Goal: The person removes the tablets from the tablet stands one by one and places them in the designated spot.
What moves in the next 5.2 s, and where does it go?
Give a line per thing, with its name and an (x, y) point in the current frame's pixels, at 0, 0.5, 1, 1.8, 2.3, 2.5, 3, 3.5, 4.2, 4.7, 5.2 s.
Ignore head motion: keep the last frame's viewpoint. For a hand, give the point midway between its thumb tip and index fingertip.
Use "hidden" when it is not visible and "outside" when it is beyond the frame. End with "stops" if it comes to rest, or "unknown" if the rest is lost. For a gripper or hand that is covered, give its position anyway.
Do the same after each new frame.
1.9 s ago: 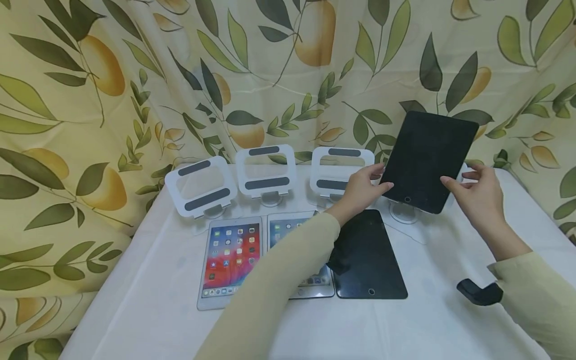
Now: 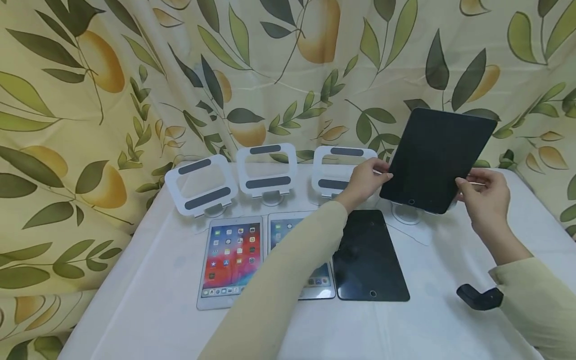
large black tablet: (436, 160) (439, 162) (445, 168) (466, 193) (481, 221) (482, 226) (466, 246) (469, 261) (456, 272) (455, 277) (451, 268)
left hand: (400, 171) (401, 169) (405, 177) (415, 206) (430, 236) (433, 243) (428, 255) (435, 269) (427, 278) (426, 282) (426, 277)
right hand: (473, 176) (472, 176) (478, 181) (503, 206) (526, 235) (528, 239) (515, 259) (518, 271) (503, 276) unknown

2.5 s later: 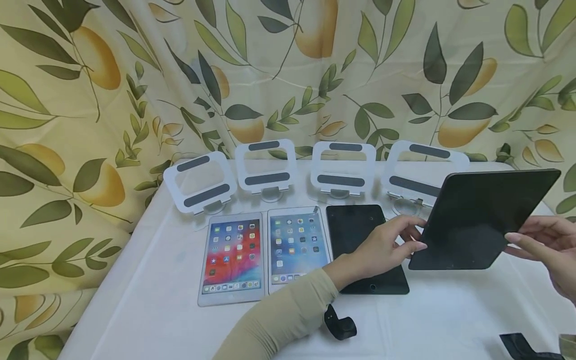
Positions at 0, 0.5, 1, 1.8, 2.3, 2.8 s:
large black tablet: (480, 220) (465, 240) (468, 254) (455, 266) (454, 271) (450, 262)
left hand: (432, 236) (427, 249) (434, 263) (426, 272) (425, 275) (425, 271)
right hand: (525, 232) (512, 252) (515, 264) (500, 269) unknown

